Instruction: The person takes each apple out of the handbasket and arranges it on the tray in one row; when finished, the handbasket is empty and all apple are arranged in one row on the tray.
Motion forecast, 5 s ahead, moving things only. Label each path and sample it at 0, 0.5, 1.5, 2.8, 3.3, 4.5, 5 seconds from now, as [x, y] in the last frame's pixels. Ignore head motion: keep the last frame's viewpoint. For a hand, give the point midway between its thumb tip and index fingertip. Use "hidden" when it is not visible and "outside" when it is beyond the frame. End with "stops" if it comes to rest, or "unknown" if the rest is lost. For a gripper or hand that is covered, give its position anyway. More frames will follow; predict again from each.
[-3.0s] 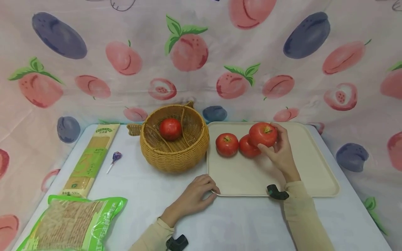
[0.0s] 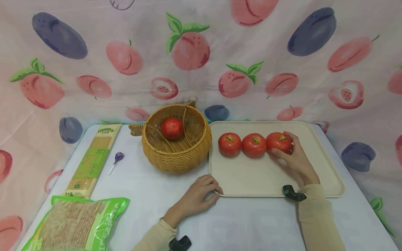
right hand: [280, 139] [282, 131] [244, 129] [203, 127] [195, 128] [174, 126] [171, 132]

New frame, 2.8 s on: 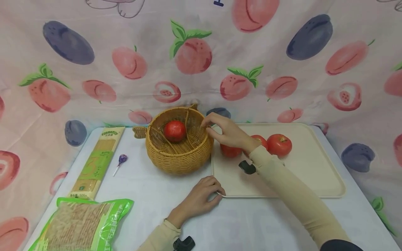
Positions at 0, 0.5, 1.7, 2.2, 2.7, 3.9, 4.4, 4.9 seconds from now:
red apple: [175, 131] [175, 131] [175, 131] [174, 132] [178, 138] [179, 140] [177, 135] [181, 133]
right hand: [205, 129] [197, 130] [177, 128] [174, 134] [178, 138] [175, 142] [173, 137] [176, 135]

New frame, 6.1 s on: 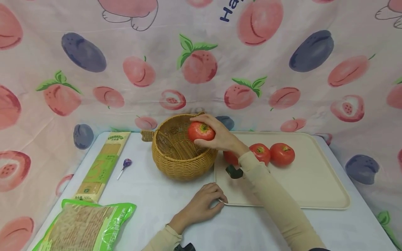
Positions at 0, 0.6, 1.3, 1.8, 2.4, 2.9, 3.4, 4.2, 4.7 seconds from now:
red apple: [201, 132] [212, 132] [228, 138] [239, 143] [252, 151] [261, 151] [271, 149] [284, 147] [292, 146]
right hand: [194, 131] [206, 129] [222, 133] [232, 140] [246, 148] [255, 147] [265, 144] [280, 140] [288, 139]

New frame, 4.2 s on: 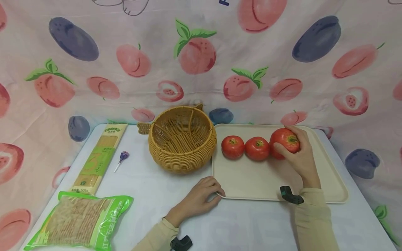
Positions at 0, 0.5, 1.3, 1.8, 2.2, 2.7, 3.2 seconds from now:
red apple: [285, 142] [293, 141] [304, 142] [308, 143] [308, 144] [307, 147] hidden
right hand: [281, 134] [289, 133] [303, 133] [307, 134] stops

